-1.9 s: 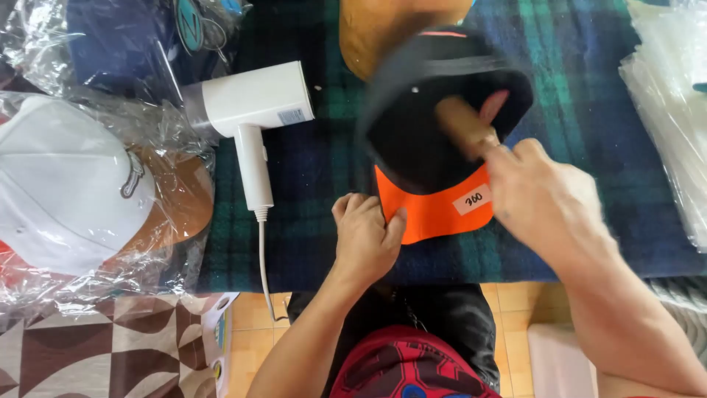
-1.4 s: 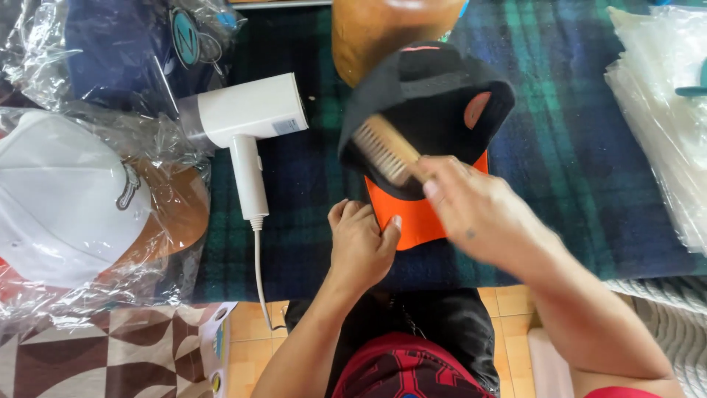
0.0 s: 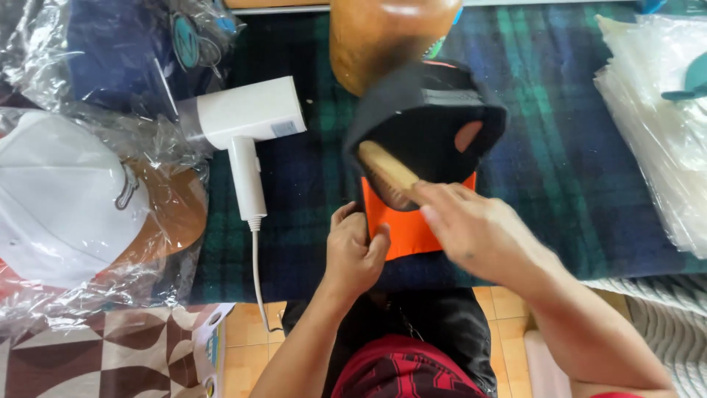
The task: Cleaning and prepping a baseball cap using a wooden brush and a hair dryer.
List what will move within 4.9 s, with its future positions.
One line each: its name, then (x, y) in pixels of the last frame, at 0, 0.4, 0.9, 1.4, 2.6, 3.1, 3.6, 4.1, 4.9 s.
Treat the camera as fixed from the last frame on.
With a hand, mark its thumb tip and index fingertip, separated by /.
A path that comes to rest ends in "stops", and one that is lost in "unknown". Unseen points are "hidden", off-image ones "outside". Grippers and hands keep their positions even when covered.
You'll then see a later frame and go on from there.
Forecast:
black baseball cap with orange underbrim: (425, 153) (422, 152) (427, 151) (425, 146) (434, 152) (437, 160) (441, 156) (441, 154) (433, 150)
wooden brush: (393, 175) (417, 169) (464, 153) (417, 183) (446, 63) (407, 129) (457, 68) (453, 73) (448, 76)
left hand: (380, 224)/(368, 246) (374, 184)/(364, 197) (366, 196)/(340, 164) (375, 197)/(366, 181) (368, 154)/(358, 113) (367, 177)/(365, 141) (374, 164)/(362, 114) (376, 165)/(360, 111) (373, 159)/(357, 104)
right hand: (428, 212)/(413, 187) (445, 211)/(443, 193) (476, 189)/(479, 170) (434, 210)/(436, 200) (464, 103)/(484, 87) (429, 155)/(447, 146) (465, 109)/(494, 117) (453, 117)/(480, 123) (458, 113)/(481, 120)

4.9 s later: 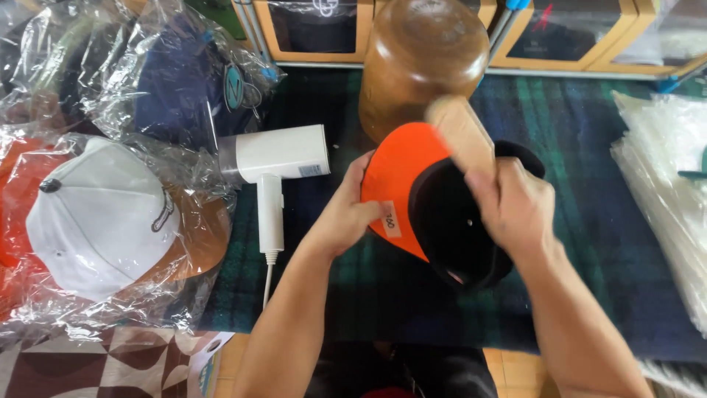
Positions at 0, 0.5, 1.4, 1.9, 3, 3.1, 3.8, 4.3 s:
black baseball cap with orange underbrim: (447, 205) (456, 205) (457, 202) (428, 191) (429, 201) (438, 204) (438, 216) (443, 216)
wooden brush: (465, 138) (419, 177) (399, 215) (502, 196) (421, 222) (441, 212) (460, 210) (469, 207)
left hand: (389, 208)/(379, 155) (392, 203)/(381, 157) (375, 163)/(387, 156) (359, 220)/(348, 209) (387, 263)/(380, 257) (388, 261)/(380, 256) (383, 270)/(380, 257) (386, 267)/(387, 245)
right hand: (473, 173)/(495, 180) (431, 204)/(453, 206) (426, 232)/(448, 229) (533, 251)/(530, 213) (444, 254)/(441, 240) (458, 247)/(462, 240) (478, 249)/(476, 238) (481, 246)/(482, 229)

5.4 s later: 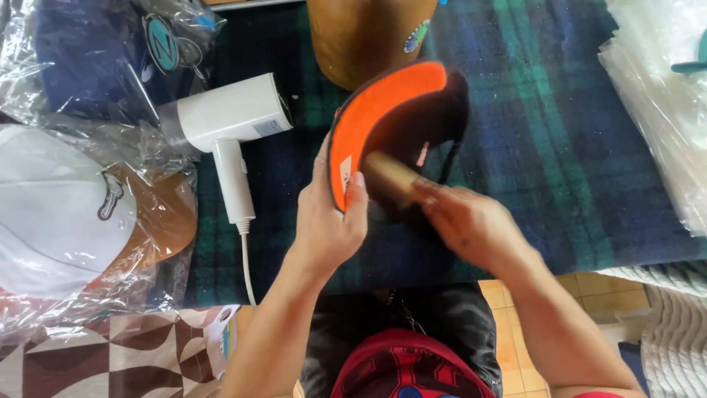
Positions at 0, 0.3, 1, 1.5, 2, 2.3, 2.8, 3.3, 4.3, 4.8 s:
black baseball cap with orange underbrim: (398, 138) (399, 146) (399, 145) (433, 128) (427, 126) (439, 129) (447, 141) (457, 132) (388, 97) (383, 185)
wooden brush: (394, 180) (376, 198) (372, 198) (409, 224) (370, 203) (363, 179) (382, 209) (415, 215) (488, 228) (531, 181)
left hand: (358, 173)/(335, 124) (354, 184)/(334, 141) (354, 185)/(335, 135) (396, 90)/(434, 12) (402, 75)/(419, 26) (408, 88)/(437, 32) (426, 95)/(457, 31) (425, 117)/(457, 47) (348, 196)/(351, 189) (327, 230)/(315, 202)
right hand: (429, 205)/(418, 183) (412, 224)/(399, 202) (412, 230)/(401, 207) (475, 251)/(462, 219) (435, 230)/(415, 207) (427, 200)/(430, 201) (455, 237)/(434, 208) (442, 187)/(439, 184) (502, 139)/(490, 134) (455, 120)/(447, 124)

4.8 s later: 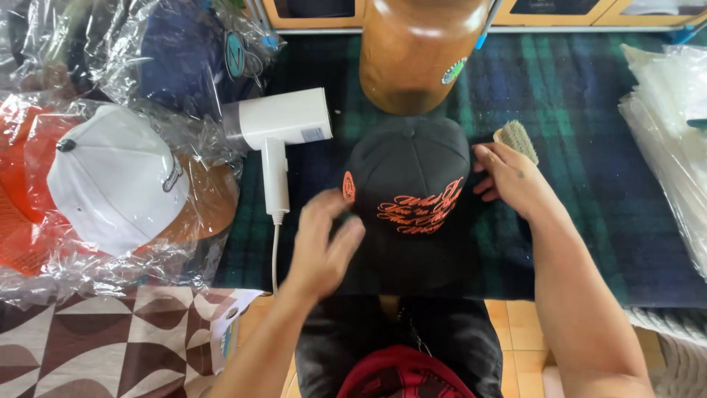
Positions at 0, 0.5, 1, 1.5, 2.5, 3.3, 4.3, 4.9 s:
black baseball cap with orange underbrim: (411, 193) (408, 194) (439, 84) (427, 32) (434, 169) (421, 162) stops
wooden brush: (517, 147) (517, 147) (517, 147) (517, 147) (517, 147) (517, 147) (517, 147) (588, 29)
left hand: (356, 228)/(349, 202) (356, 139)/(362, 145) (358, 48)/(366, 28) outside (357, 109)/(370, 93) (352, 79)/(377, 75) (320, 71)/(355, 67) (353, 86)/(381, 82)
right hand: (479, 149)/(471, 153) (460, 128)/(455, 125) (516, 60)/(522, 43) (476, 15)/outside (489, 133)/(480, 107) (478, 73)/(455, 70) (507, 118)/(501, 105) (574, 137)/(592, 117)

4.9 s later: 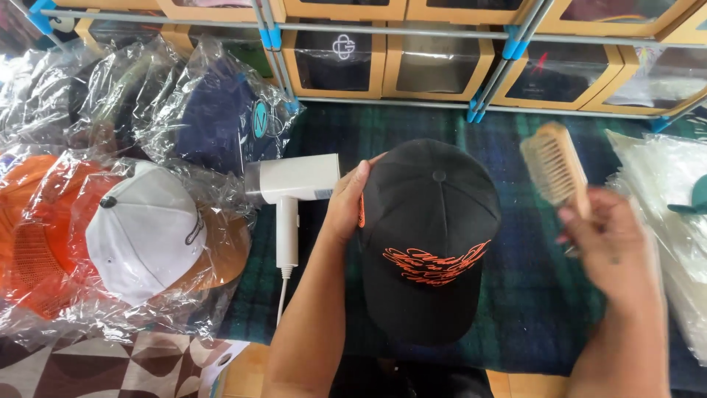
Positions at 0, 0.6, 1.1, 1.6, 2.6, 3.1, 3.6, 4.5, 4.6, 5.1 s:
wooden brush: (561, 175) (434, 126) (432, 112) (460, 148) (516, 211) (514, 212) (520, 204) (567, 290) (504, 367) (508, 308)
left hand: (367, 163)/(392, 157) (366, 165)/(377, 147) (366, 162)/(376, 167) (366, 162)/(380, 169) (364, 167)/(373, 174) (365, 166)/(368, 179) (365, 168)/(372, 173) (358, 179)/(371, 173) (360, 182)/(371, 177) (355, 180)/(368, 173)
right hand: (565, 216)/(580, 198) (456, 135)/(454, 134) (477, 141)/(460, 126) (509, 201)/(493, 166) (524, 256)/(520, 229) (535, 267)/(539, 233) (517, 236)/(511, 219) (537, 249)/(540, 223) (488, 286)/(488, 252) (514, 276)/(515, 247)

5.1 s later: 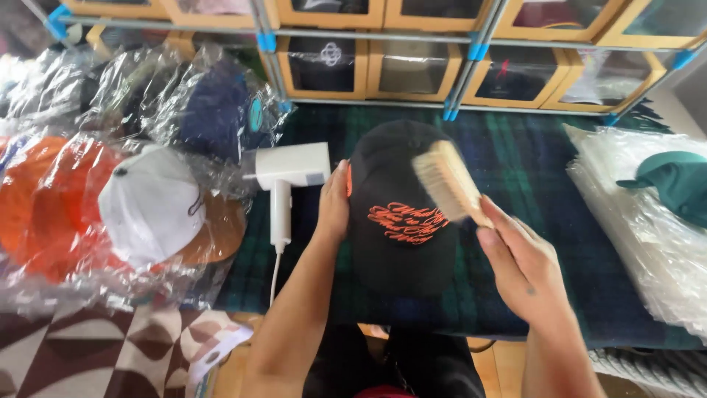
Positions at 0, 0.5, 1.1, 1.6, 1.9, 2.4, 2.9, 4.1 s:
black baseball cap with orange underbrim: (404, 208) (405, 208) (411, 206) (412, 211) (413, 209) (412, 212) (422, 207) (415, 217)
wooden brush: (453, 186) (478, 139) (444, 157) (503, 170) (502, 204) (482, 211) (382, 127) hidden
left hand: (344, 160)/(355, 159) (347, 163)/(364, 169) (351, 166)/(356, 149) (348, 212)/(334, 199) (359, 257)/(352, 239) (358, 259)/(354, 242) (407, 179)/(392, 153) (375, 136)/(363, 144)
right hand: (482, 234)/(481, 208) (471, 170)/(470, 162) (471, 200)/(473, 167) (511, 207)/(501, 193) (506, 243)/(506, 225) (480, 203)/(469, 206) (407, 197)/(423, 161) (457, 158)/(451, 159)

